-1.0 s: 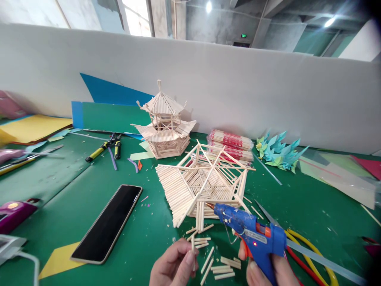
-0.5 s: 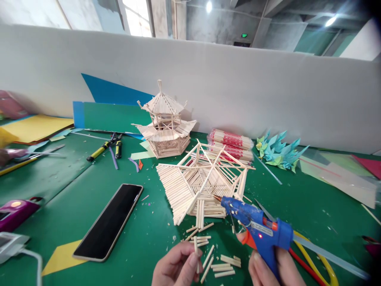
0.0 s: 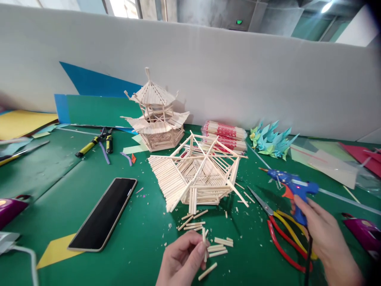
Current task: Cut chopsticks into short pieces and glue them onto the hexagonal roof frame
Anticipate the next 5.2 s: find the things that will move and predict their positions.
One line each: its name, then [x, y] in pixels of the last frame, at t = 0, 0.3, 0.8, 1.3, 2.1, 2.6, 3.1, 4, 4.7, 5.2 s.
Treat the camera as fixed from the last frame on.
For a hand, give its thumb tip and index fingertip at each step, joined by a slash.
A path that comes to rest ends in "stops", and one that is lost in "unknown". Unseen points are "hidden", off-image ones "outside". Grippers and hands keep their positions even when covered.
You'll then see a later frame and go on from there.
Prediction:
blue hot glue gun: [294, 188] [284, 196] stops
short wooden chopstick piece: [204, 239] [213, 238] [211, 227] [205, 212] [198, 200] stops
left hand: [208, 242]/[209, 255] [219, 239]/[218, 252] [213, 231]/[217, 237] [203, 224]/[206, 222] [189, 210]/[191, 216] [189, 210]/[191, 216] [189, 209]/[192, 215] [188, 208]/[193, 215] [200, 211]/[201, 216] [200, 210]/[201, 217]
right hand: [295, 198]/[293, 200] [287, 202]/[291, 196] [213, 235]/[211, 250] [204, 218]/[207, 232] [198, 202]/[202, 216] [196, 204]/[201, 216] [197, 204]/[200, 217] [198, 203]/[197, 216] stops

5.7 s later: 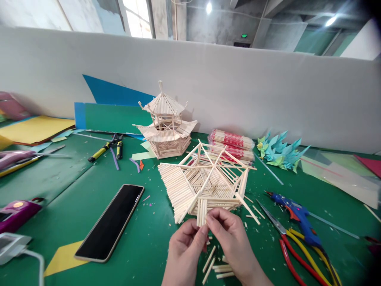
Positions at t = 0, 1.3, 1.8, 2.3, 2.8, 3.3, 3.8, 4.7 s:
short wooden chopstick piece: hidden hidden hidden hidden [197, 233] [225, 255] [229, 260] [254, 216]
left hand: [209, 224]/[210, 233] [187, 257]/[187, 269] [197, 268]/[198, 269] [192, 239]/[192, 246] [190, 238]/[193, 245] [228, 261]/[223, 265] [233, 260]/[229, 262] [211, 238]/[212, 248]
right hand: [206, 215]/[204, 229] [231, 242]/[229, 238] [236, 242]/[233, 240] [237, 243]/[233, 243] [239, 241]/[236, 242] [243, 241]/[239, 236] [234, 248]/[230, 252] [258, 216]/[251, 210]

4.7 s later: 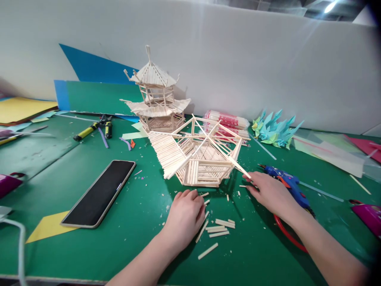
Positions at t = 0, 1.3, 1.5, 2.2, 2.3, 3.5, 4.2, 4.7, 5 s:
short wooden chopstick piece: [246, 185] [244, 193] [231, 209] [247, 179] [247, 181] [242, 191] [227, 223] [195, 221] [192, 214]
left hand: [202, 204]/[203, 213] [208, 202]/[210, 208] [210, 205]/[213, 212] [208, 209]/[208, 220] [205, 205]/[205, 215] [208, 209]/[205, 218] [219, 215]/[219, 232] [197, 221]/[194, 234] [191, 223]/[189, 237]
right hand: [249, 185]/[243, 180] [241, 187]/[237, 188] [232, 199]/[229, 203] [245, 185]/[240, 182] [253, 180]/[248, 178] [241, 188]/[237, 187] [227, 208]/[228, 213] [195, 208]/[196, 216] [198, 202]/[196, 203]

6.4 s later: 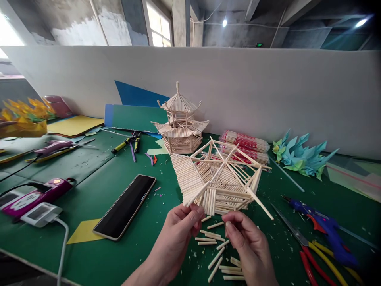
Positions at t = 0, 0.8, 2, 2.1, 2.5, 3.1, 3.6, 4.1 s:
short wooden chopstick piece: [200, 202] [200, 202] [200, 202] [200, 202] [202, 218] [227, 254] [251, 283] [249, 265]
left hand: [205, 206]/[202, 220] [205, 206]/[204, 219] [206, 206]/[204, 220] [205, 207]/[204, 221] [204, 226]/[199, 246] [233, 265]/[225, 285] outside [247, 271]/[242, 283]
right hand: [228, 223]/[223, 220] [227, 224]/[222, 223] [227, 224]/[220, 224] [226, 224]/[220, 224] [225, 223]/[218, 225] [229, 243]/[227, 251] [253, 266]/[255, 283] [253, 255]/[253, 270]

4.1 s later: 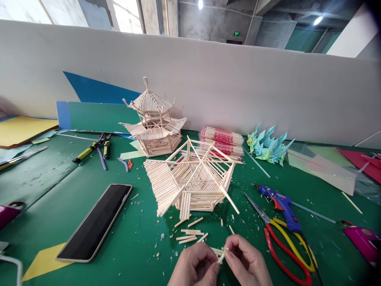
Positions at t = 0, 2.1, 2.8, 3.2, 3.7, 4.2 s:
short wooden chopstick piece: [222, 257] [178, 210] [179, 207] stops
left hand: [220, 263]/[216, 274] [177, 214]/[175, 225] [181, 207]/[177, 217] [182, 206]/[179, 211] [183, 205]/[180, 211] [183, 205]/[179, 216]
right hand: [225, 248]/[226, 259] [283, 241]/[283, 232] stops

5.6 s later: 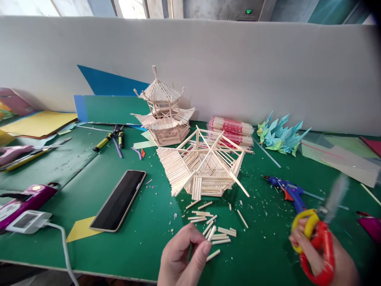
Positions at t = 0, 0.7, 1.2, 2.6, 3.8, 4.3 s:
scissors with red and yellow handles: [320, 228] [275, 233] [272, 238] [247, 249] hidden [247, 264]
short wooden chopstick piece: [211, 235] [228, 254] [219, 224] [220, 227] [218, 233] [226, 242]
left hand: [209, 242]/[207, 258] [237, 256]/[242, 259] [223, 223]/[226, 230] [217, 234]/[229, 232] [221, 242]/[230, 241] [229, 241]/[241, 263]
right hand: [293, 227]/[297, 229] [237, 240]/[247, 236] [254, 241]/[255, 226] [251, 278]/[246, 235] unknown

